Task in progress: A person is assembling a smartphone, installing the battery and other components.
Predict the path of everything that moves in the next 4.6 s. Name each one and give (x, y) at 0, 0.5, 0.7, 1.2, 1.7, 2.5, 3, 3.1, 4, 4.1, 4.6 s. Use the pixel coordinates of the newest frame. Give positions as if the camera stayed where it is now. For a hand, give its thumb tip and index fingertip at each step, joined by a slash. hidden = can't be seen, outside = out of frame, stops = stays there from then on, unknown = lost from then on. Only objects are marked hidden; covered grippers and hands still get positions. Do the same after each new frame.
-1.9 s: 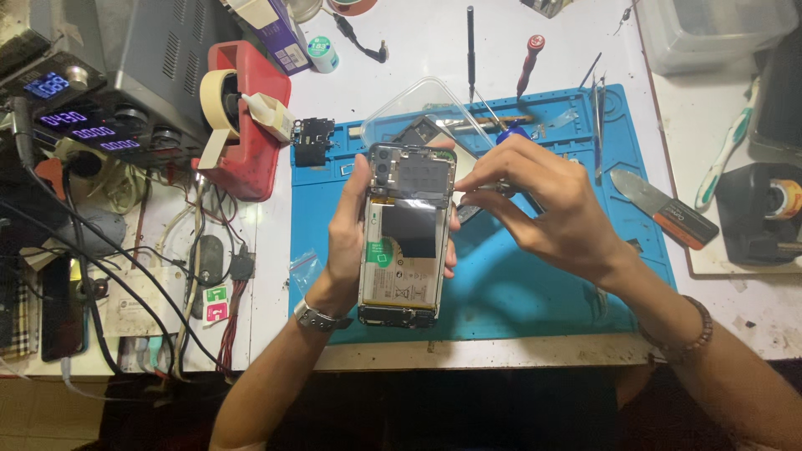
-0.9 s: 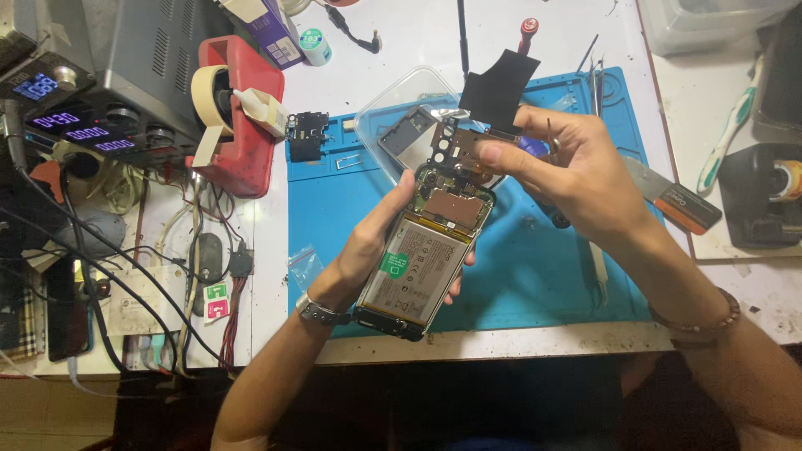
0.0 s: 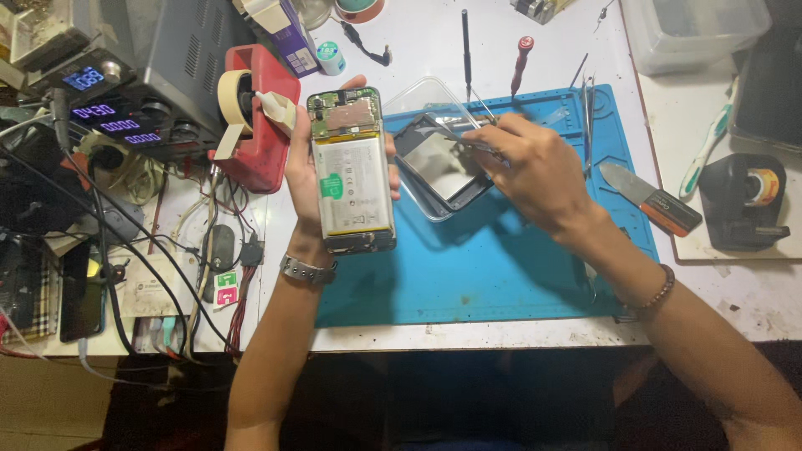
opened smartphone with battery: (351, 172) (379, 186) (381, 189) (385, 195) (421, 202) (298, 141) (284, 92) (292, 84) (385, 170) (387, 174) (390, 189)
black motherboard cover with graphite flap: (454, 148) (416, 137) (416, 137) (416, 137) (416, 137) (416, 137) (379, 110) (378, 108) (399, 97) stops
clear plastic tub holding phone parts: (436, 148) (436, 148) (436, 148) (436, 148) (436, 148) (420, 147) (390, 101) (388, 97) (400, 97) stops
silver metal pry tool: (482, 148) (613, 91) (612, 110) (608, 156) stops
left hand: (301, 113)/(366, 86) (330, 128)/(397, 101) (334, 133)/(399, 105) (340, 177)/(388, 120) (448, 246)/(434, 153) (255, 136)/(298, 113) (209, 67)/(302, 60) (216, 59)/(307, 50) (331, 181)/(347, 104) (337, 187)/(351, 109) (367, 218)/(361, 138)
right hand: (471, 163)/(468, 146) (607, 105)/(596, 102) (615, 127)/(609, 102) (478, 155)/(476, 153) (432, 200)/(427, 191) (409, 231)/(435, 121) (391, 162)/(410, 96) (379, 162)/(405, 98) (442, 203)/(429, 182) (431, 215)/(421, 195) (420, 230)/(415, 219)

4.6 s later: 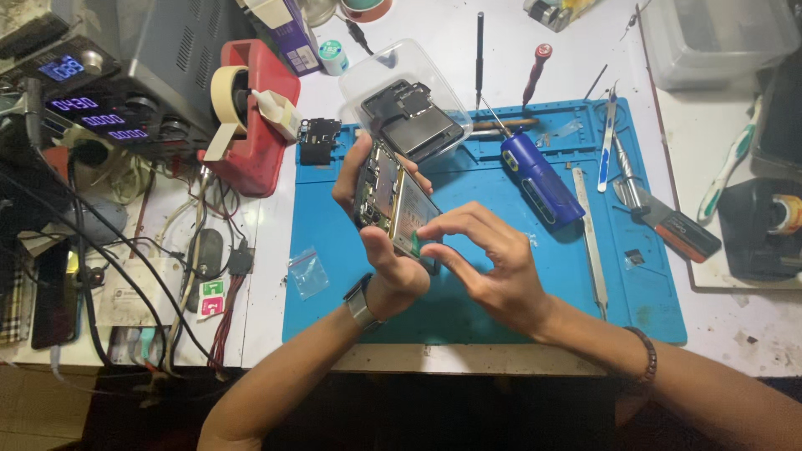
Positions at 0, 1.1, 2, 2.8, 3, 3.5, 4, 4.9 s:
opened smartphone with battery: (395, 207) (399, 206) (402, 205) (398, 199) (402, 202) (401, 200) (405, 208) (411, 221)
left hand: (367, 240)/(364, 148) (377, 251)/(371, 158) (376, 248)/(368, 155) (370, 241)/(368, 144) (371, 244)/(369, 145) (376, 244)/(368, 154) (379, 252)/(377, 158) (400, 280)/(391, 186)
right hand: (425, 252)/(420, 239) (426, 254)/(421, 225) (429, 253)/(421, 241) (431, 260)/(427, 256) (432, 266)/(428, 261) (433, 263)/(430, 262) (438, 264)/(436, 265) (430, 269)/(428, 260)

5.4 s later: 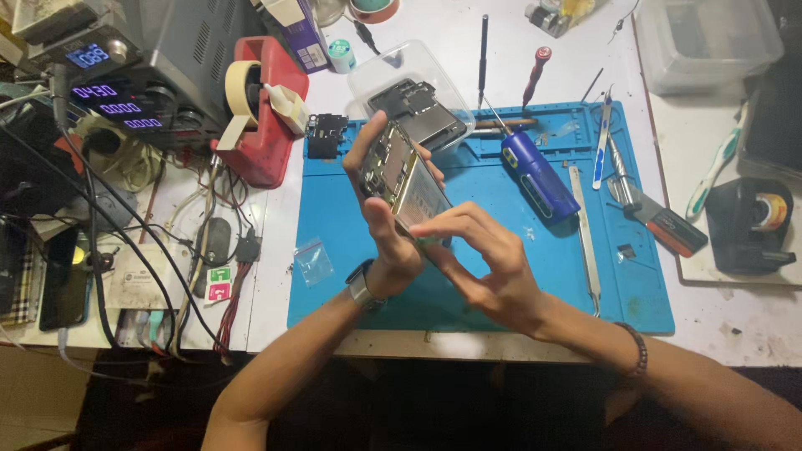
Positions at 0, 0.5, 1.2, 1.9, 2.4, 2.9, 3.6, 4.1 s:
opened smartphone with battery: (406, 185) (417, 194) (437, 199) (519, 132) (517, 136) (509, 139) (488, 150) (474, 166)
left hand: (380, 216)/(384, 131) (422, 224)/(394, 121) (421, 210)/(440, 147) (494, 189)/(472, 171) (472, 180)/(468, 184) (468, 182)/(466, 184) (461, 165)/(461, 137) (481, 181)/(455, 131)
right hand: (429, 254)/(416, 238) (431, 252)/(428, 223) (440, 245)/(441, 244) (496, 174)/(495, 168) (485, 177)/(489, 170) (485, 178)/(489, 177) (475, 189)/(477, 187) (447, 222)/(470, 216)

